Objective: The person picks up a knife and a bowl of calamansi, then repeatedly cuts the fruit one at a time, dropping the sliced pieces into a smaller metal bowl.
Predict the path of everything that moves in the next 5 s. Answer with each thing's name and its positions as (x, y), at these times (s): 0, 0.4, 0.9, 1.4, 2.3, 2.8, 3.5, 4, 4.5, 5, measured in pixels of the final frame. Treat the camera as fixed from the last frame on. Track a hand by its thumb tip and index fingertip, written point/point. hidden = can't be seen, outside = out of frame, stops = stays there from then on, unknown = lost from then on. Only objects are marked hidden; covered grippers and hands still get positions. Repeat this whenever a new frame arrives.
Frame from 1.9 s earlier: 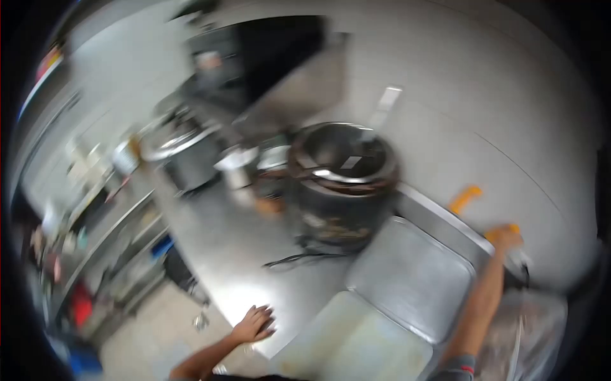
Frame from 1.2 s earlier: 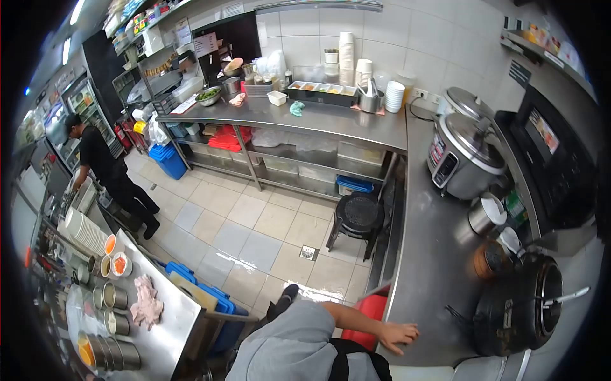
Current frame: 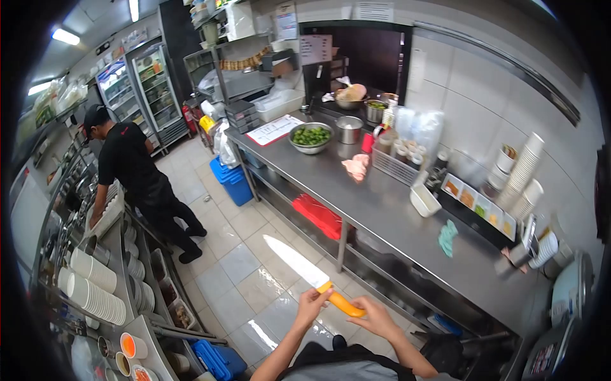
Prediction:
large knife with orange handle: (316, 278) (266, 195) (338, 123) (341, 122) (332, 127) (329, 131) (309, 129) (300, 130) (298, 131) (303, 130)
left hand: (331, 291)/(331, 290) (276, 204)/(274, 204) (286, 148)/(285, 143) (290, 142)/(289, 135) (305, 137)/(308, 133) (305, 133)/(308, 130) (300, 130)/(305, 131) (300, 132)/(305, 136) (297, 135)/(300, 135) (297, 136)/(298, 134)
right hand: (348, 321)/(352, 304) (278, 213)/(283, 207) (338, 139)/(342, 135) (340, 133)/(344, 131) (324, 140)/(330, 137) (326, 143)/(330, 140) (305, 132)/(314, 136) (297, 133)/(308, 140) (296, 132)/(301, 145) (304, 132)/(295, 142)

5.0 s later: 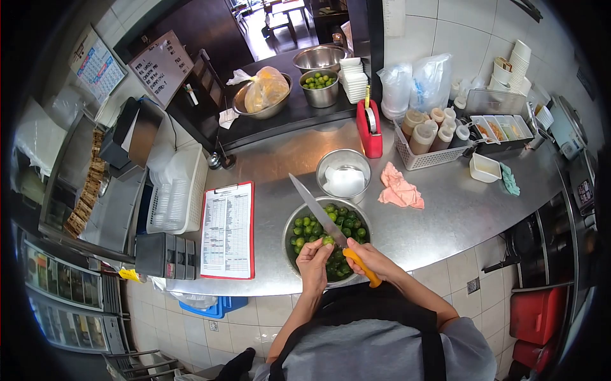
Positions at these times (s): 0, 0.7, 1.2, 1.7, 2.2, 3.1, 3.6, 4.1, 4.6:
large knife with orange handle: (336, 233) (331, 245) (330, 244) (328, 235) (327, 245) (338, 231) (326, 251) (326, 254) (345, 229)
small green calamansi: (328, 242) hidden hidden (331, 243) (332, 242) (333, 240) (334, 241) (334, 242) (334, 211)
left hand: (326, 246)/(322, 242) (323, 245)/(324, 237) (328, 246)/(326, 240) (329, 247)/(326, 241) (324, 246)/(322, 236) (331, 247)/(325, 238) (322, 245)/(323, 237) (323, 245)/(326, 238) (327, 215)/(326, 210)
right hand: (350, 239)/(352, 266) (340, 255)/(363, 247) (341, 253)/(360, 256) (345, 243)/(358, 260) (338, 254)/(359, 252) (350, 235)/(356, 262) (338, 261)/(360, 251) (339, 261)/(362, 246) (358, 242)/(370, 243)

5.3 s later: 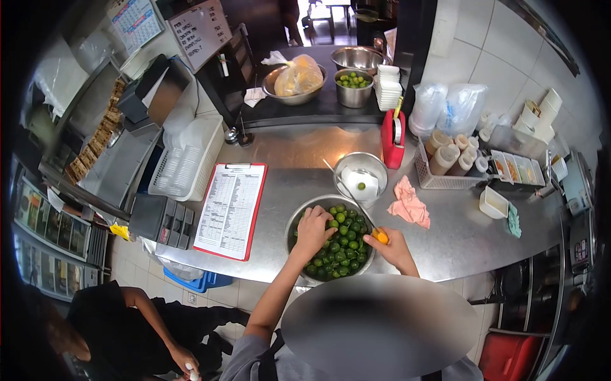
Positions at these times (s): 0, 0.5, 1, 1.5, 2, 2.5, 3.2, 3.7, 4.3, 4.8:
large knife with orange handle: (362, 211) (335, 234) (328, 243) (339, 229) (326, 250) (338, 246) (367, 218) (346, 201) (351, 197) (355, 205)
small green calamansi: hidden hidden hidden (328, 237) (328, 237) (333, 241) (373, 192) stops
left hand: (334, 231)/(330, 219) (318, 236)/(323, 227) (324, 243)/(323, 233) (325, 244)/(323, 232) (320, 241)/(321, 233) (322, 243)/(326, 237) (343, 237)/(340, 227) (337, 251)/(336, 238) (341, 255)/(337, 242) (339, 255)/(333, 245)
right hand: (366, 238)/(374, 240) (343, 245)/(366, 243) (337, 254)/(357, 253) (346, 241)/(355, 256) (338, 260)/(361, 252) (346, 257)/(368, 250) (369, 237)/(372, 247) (351, 235)/(352, 234) (350, 237)/(352, 235) (347, 239)/(350, 238)

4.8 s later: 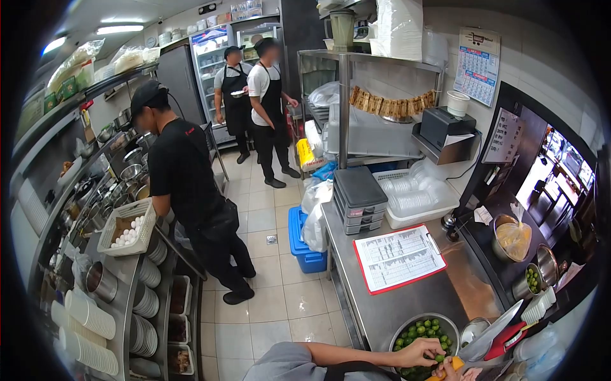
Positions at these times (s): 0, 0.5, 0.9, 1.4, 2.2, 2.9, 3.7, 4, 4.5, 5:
large knife with orange handle: (473, 350) (450, 344) (445, 348) (437, 353) (443, 360) (458, 363) (442, 358) (440, 356) (450, 353) (445, 349)
small green calamansi: (439, 358) (435, 354) (432, 350) (429, 346) (431, 352) (476, 342) stops
left hand: (433, 363)/(440, 355) (429, 363)/(437, 355) (434, 348)/(440, 341) (440, 342)/(442, 342) (444, 347)/(446, 346) (424, 355)/(434, 353) (439, 350)/(442, 349) (440, 350)/(440, 349) (437, 353)/(442, 347) (439, 347)/(442, 343)
right hand: (445, 361)/(446, 362) (438, 358)/(444, 358) (439, 363)/(442, 364) (434, 363)/(442, 374) (440, 368)/(444, 379) (438, 376)/(435, 378) (439, 367)/(438, 379) (437, 366)/(437, 379) (449, 364)/(425, 376) (443, 361)/(440, 372)

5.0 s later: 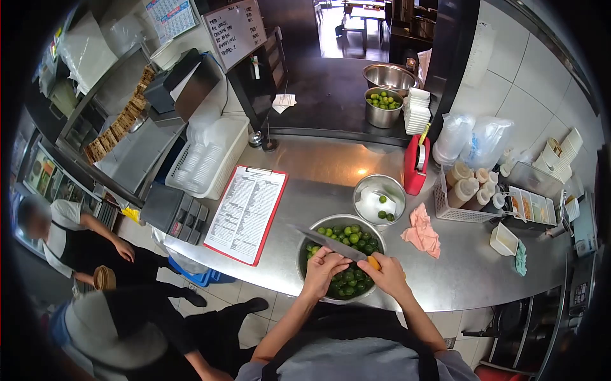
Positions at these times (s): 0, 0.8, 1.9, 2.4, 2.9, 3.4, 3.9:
large knife with orange handle: (348, 252) (341, 251) (346, 253) (348, 256) (349, 261) (349, 259) (371, 234)
left hand: (340, 256)/(341, 248) (342, 260)/(342, 251) (341, 257)/(343, 253) (338, 257)/(341, 252) (337, 254)/(340, 248) (332, 255)/(335, 249) (359, 228)/(356, 217)
right hand: (358, 265)/(373, 268) (353, 264)/(363, 276) (354, 261)/(370, 269) (352, 268)/(374, 267) (354, 272)/(379, 267) (359, 267)/(378, 269) (385, 245)/(381, 270)

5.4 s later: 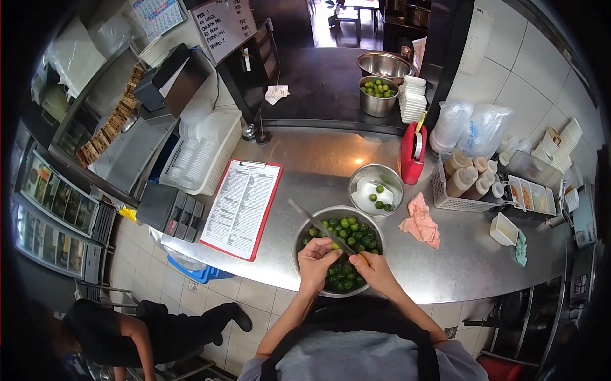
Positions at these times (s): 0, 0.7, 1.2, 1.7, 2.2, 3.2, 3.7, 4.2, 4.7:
large knife with orange handle: (339, 243) (346, 230) (354, 224) (347, 240) (349, 251) (370, 222) (364, 220) (361, 221) (368, 219)
small green calamansi: (335, 245) (336, 253) (319, 269) (310, 252) (333, 246) (390, 202) stops
small green calamansi: hidden hidden hidden hidden hidden hidden (351, 243) (355, 253) (357, 254)
left hand: (339, 251)/(333, 240) (339, 255)/(333, 244) (345, 263)/(342, 248) (328, 246)/(329, 238) (329, 245)/(329, 237) (352, 220)/(350, 209) (354, 249)/(355, 236) (352, 258)/(353, 247) (350, 256)/(354, 248)
right hand: (350, 258)/(361, 270) (352, 255)/(364, 261) (357, 255)/(358, 254) (349, 257)/(370, 253) (353, 265)/(377, 255) (382, 245)/(381, 261) (364, 251)/(368, 247) (362, 255)/(363, 252) (365, 255)/(365, 255)

